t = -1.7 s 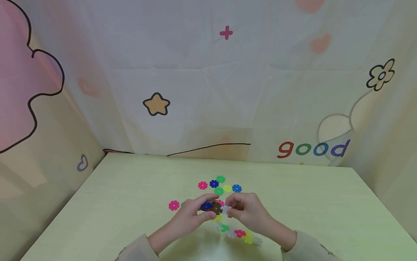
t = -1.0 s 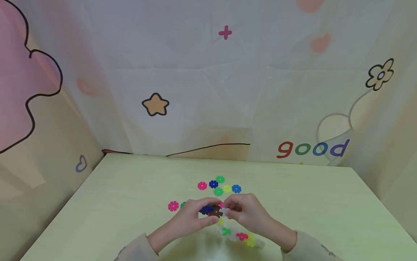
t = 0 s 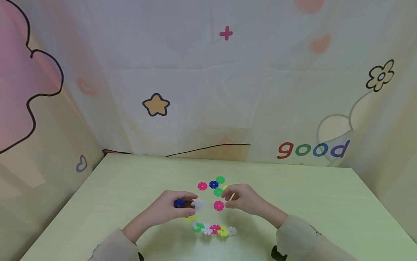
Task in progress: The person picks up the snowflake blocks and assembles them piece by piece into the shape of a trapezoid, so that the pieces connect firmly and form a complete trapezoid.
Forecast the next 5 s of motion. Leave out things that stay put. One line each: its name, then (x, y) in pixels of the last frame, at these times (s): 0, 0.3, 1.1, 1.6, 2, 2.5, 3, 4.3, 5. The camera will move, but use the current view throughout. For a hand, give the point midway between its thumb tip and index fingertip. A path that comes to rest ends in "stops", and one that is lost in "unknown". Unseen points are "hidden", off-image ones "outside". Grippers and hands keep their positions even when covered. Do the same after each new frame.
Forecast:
multicolored snowflake block assembly: (194, 221) (186, 219) (186, 219) (193, 221) (201, 220) (209, 221) (214, 221) (216, 223) (221, 227)
white snowflake block: (197, 204) (190, 202) (190, 201) (196, 202) (204, 201) (211, 205) (215, 209) (216, 213) (216, 218)
pink snowflake block: (219, 206) (219, 206) (222, 207) (235, 207) (233, 204) (227, 207) (227, 210) (224, 215) (223, 219)
left hand: (200, 199) (192, 197) (192, 197) (199, 198) (206, 198) (213, 203) (216, 208) (219, 210) (225, 215)
right hand: (224, 198) (220, 200) (222, 202) (234, 201) (233, 198) (226, 199) (226, 202) (223, 207) (224, 208)

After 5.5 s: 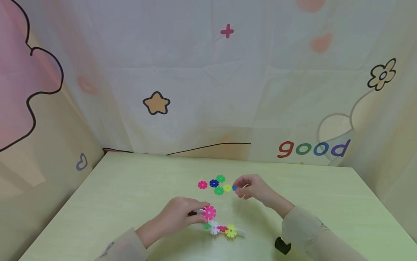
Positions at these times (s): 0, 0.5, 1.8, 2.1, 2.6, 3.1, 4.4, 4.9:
multicolored snowflake block assembly: (207, 225) (204, 224) (206, 224) (208, 225) (210, 226) (209, 228) (212, 231) (195, 226)
pink snowflake block: (209, 212) (207, 211) (209, 209) (211, 209) (214, 210) (213, 210) (212, 214) (196, 208)
light blue snowflake block: (235, 188) (236, 187) (234, 201) (230, 205) (226, 209) (223, 210) (221, 212) (206, 207)
left hand: (212, 209) (209, 207) (212, 206) (214, 207) (217, 208) (216, 209) (220, 211) (204, 206)
right hand: (234, 185) (235, 182) (235, 195) (230, 200) (226, 204) (223, 206) (222, 206) (229, 184)

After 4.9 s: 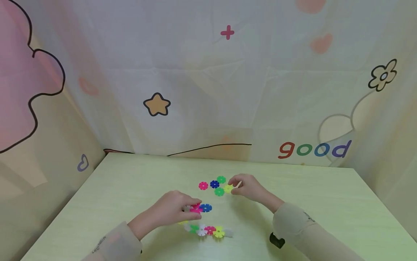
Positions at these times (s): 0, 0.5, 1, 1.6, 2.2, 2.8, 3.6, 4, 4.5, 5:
multicolored snowflake block assembly: (195, 227) (194, 227) (194, 227) (197, 226) (201, 225) (204, 225) (207, 226) (208, 228) (209, 229) (212, 227)
pink snowflake block: (196, 209) (195, 208) (196, 209) (198, 207) (202, 208) (205, 210) (207, 212) stops
light blue snowflake block: (206, 208) (205, 208) (206, 208) (208, 207) (212, 207) (215, 208) (217, 210) (216, 212) (216, 215) (217, 211)
yellow snowflake block: (228, 189) (228, 188) (230, 190) (239, 197) (231, 205) (227, 207) stops
left hand: (205, 206) (204, 206) (204, 206) (205, 205) (209, 206) (212, 207) (215, 210) (214, 212) (214, 214) (217, 209)
right hand: (230, 185) (227, 184) (230, 186) (239, 192) (229, 198) (225, 199) stops

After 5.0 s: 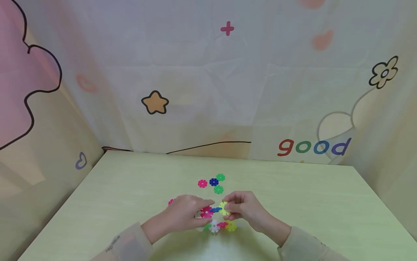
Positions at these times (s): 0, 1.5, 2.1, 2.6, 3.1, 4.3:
multicolored snowflake block assembly: (210, 225) (180, 220) (180, 221) (181, 220) (187, 220) (196, 223)
pink snowflake block: (207, 212) (174, 206) (174, 207) (177, 206) (184, 206) (192, 210)
light blue snowflake block: (216, 210) (183, 204) (183, 204) (185, 204) (192, 203) (199, 207)
yellow snowflake block: (224, 208) (191, 204) (191, 205) (194, 204) (201, 204) (208, 209)
light green snowflake block: (218, 189) (218, 189) (219, 191) (224, 203) (229, 203) (216, 209)
left hand: (215, 207) (193, 201) (192, 202) (195, 202) (201, 202) (208, 206)
right hand: (224, 199) (219, 184) (219, 188) (226, 197) (230, 198) (218, 203)

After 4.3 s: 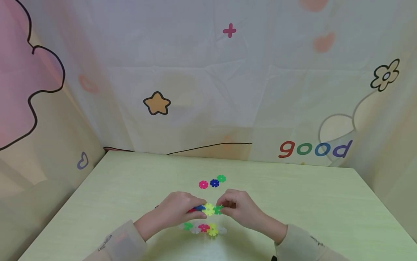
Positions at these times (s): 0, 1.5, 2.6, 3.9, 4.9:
multicolored snowflake block assembly: (197, 224) (200, 230) (146, 214) (165, 217) (184, 223)
light blue snowflake block: (200, 208) (197, 214) (146, 195) (166, 201) (183, 209)
yellow snowflake block: (208, 210) (206, 214) (154, 194) (176, 199) (192, 208)
light green snowflake block: (218, 210) (212, 212) (164, 192) (185, 198) (202, 207)
teal green snowflake block: hidden hidden (185, 206) (234, 211) (237, 211)
pink snowflake block: hidden (173, 203) (173, 203) (223, 209) (222, 207)
left hand: (209, 206) (213, 210) (166, 192) (184, 198) (202, 205)
right hand: (219, 204) (214, 206) (186, 207) (229, 207) (235, 206)

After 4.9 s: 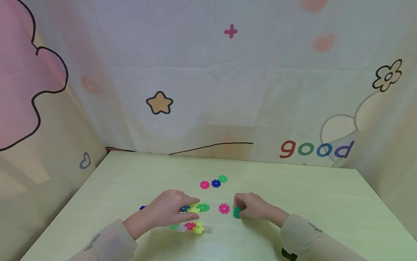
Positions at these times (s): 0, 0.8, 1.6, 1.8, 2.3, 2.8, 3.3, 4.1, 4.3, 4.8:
multicolored snowflake block assembly: (185, 223) (198, 220) (210, 217) (210, 217) (211, 217) (215, 218) (193, 216) (180, 215) stops
light blue snowflake block: (184, 209) (197, 206) hidden hidden hidden hidden hidden hidden hidden hidden
yellow snowflake block: (194, 208) (206, 206) (208, 211) (208, 210) (209, 212) (211, 212) (195, 206) (181, 202) stops
light green snowflake block: (203, 207) (215, 204) (217, 208) (217, 209) (217, 210) (219, 209) (204, 203) (189, 199) stops
teal green snowflake block: (238, 212) (229, 202) (229, 208) (228, 209) (227, 210) (227, 208) (212, 202) (198, 198) stops
left hand: (203, 205) (213, 202) (216, 206) (216, 206) (216, 207) (221, 207) (207, 201) (193, 199) stops
right hand: (236, 206) (229, 196) (227, 201) (228, 201) (227, 201) (228, 199) (230, 192) (222, 202) (223, 203) (227, 202)

